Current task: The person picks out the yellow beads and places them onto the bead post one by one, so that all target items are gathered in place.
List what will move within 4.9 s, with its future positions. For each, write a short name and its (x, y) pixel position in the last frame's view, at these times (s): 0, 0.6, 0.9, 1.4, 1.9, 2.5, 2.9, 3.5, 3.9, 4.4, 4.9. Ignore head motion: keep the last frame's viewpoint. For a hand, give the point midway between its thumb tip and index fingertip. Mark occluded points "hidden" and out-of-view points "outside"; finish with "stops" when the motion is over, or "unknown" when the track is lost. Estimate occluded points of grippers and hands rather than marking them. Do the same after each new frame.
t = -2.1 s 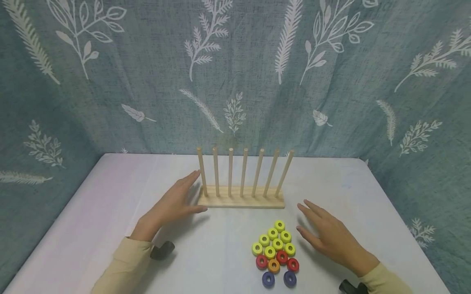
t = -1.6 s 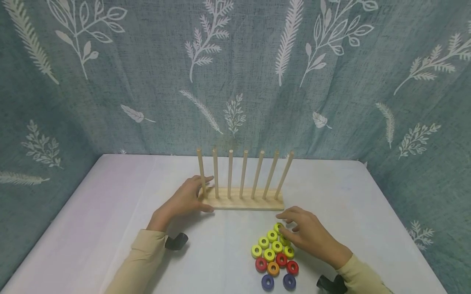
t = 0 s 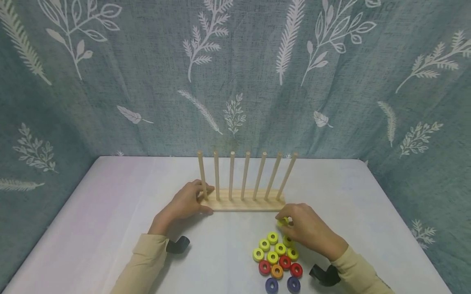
yellow ring bead: (284, 221) (289, 212) (293, 204) (295, 191) (294, 178) (289, 163) (285, 155) (281, 153) (281, 155) (278, 160) (265, 199)
right hand: (272, 222) (279, 214) (283, 205) (285, 192) (282, 180) (278, 164) (274, 155) (269, 154) (268, 154) (269, 156) (274, 161)

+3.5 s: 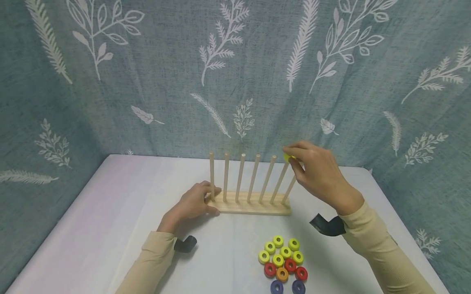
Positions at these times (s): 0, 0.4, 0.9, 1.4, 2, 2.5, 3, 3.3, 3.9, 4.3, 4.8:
yellow ring bead: (289, 157) (290, 158) (286, 164) (272, 201) stops
yellow ring bead: (294, 244) (294, 244) (294, 244) (294, 244) (294, 244) (294, 244) (294, 244) (295, 243) (295, 242) (295, 241) (298, 236)
right hand: (279, 156) (279, 156) (279, 159) (285, 164) (293, 188) (292, 213) (284, 236) (282, 244) (282, 244) (283, 243) (286, 237)

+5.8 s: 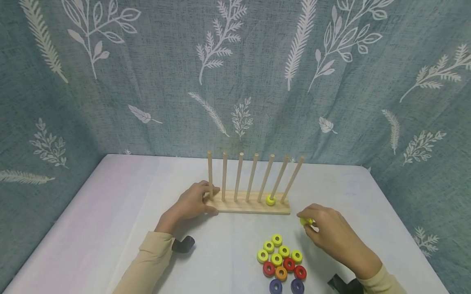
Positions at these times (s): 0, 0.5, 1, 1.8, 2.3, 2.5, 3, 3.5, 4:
yellow ring bead: (307, 221) (305, 213) (301, 203) (297, 193) (296, 183) (296, 180) (296, 171) (295, 164) (291, 157)
right hand: (294, 221) (293, 213) (289, 204) (286, 194) (285, 185) (284, 181) (284, 172) (283, 166) (279, 158)

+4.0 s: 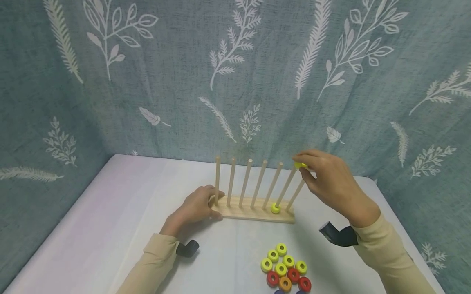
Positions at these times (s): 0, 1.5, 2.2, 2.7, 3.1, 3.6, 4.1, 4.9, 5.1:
yellow ring bead: (300, 165) (277, 204) stops
yellow ring bead: (281, 249) (281, 249) (281, 249) (281, 249) (280, 248) (281, 247) (281, 247) (287, 238) (290, 236)
right hand: (289, 166) (292, 178) (283, 215) (274, 234) (270, 244) (270, 251) (271, 251) (274, 239) (277, 237)

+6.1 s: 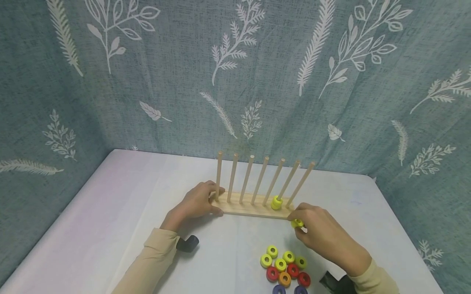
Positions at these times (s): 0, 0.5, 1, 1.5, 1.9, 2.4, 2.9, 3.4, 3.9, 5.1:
yellow ring bead: (297, 223) (303, 215) (306, 206) (307, 197) (309, 186) (310, 178) (310, 170) (306, 161) (300, 159) (280, 195)
right hand: (285, 225) (292, 217) (296, 208) (295, 200) (298, 190) (298, 180) (300, 172) (295, 162) (290, 161) (298, 184)

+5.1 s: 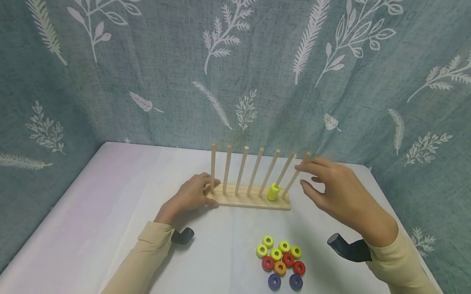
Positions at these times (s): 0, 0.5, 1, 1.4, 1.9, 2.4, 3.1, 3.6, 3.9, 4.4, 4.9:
yellow ring bead: (296, 252) (296, 252) (296, 252) (296, 252) (295, 250) (295, 249) (296, 248) (299, 244) (301, 239) (306, 229) (310, 221)
right hand: (293, 176) (296, 207) (290, 231) (284, 245) (283, 250) (283, 253) (283, 252) (285, 249) (288, 242) (294, 230) (298, 224)

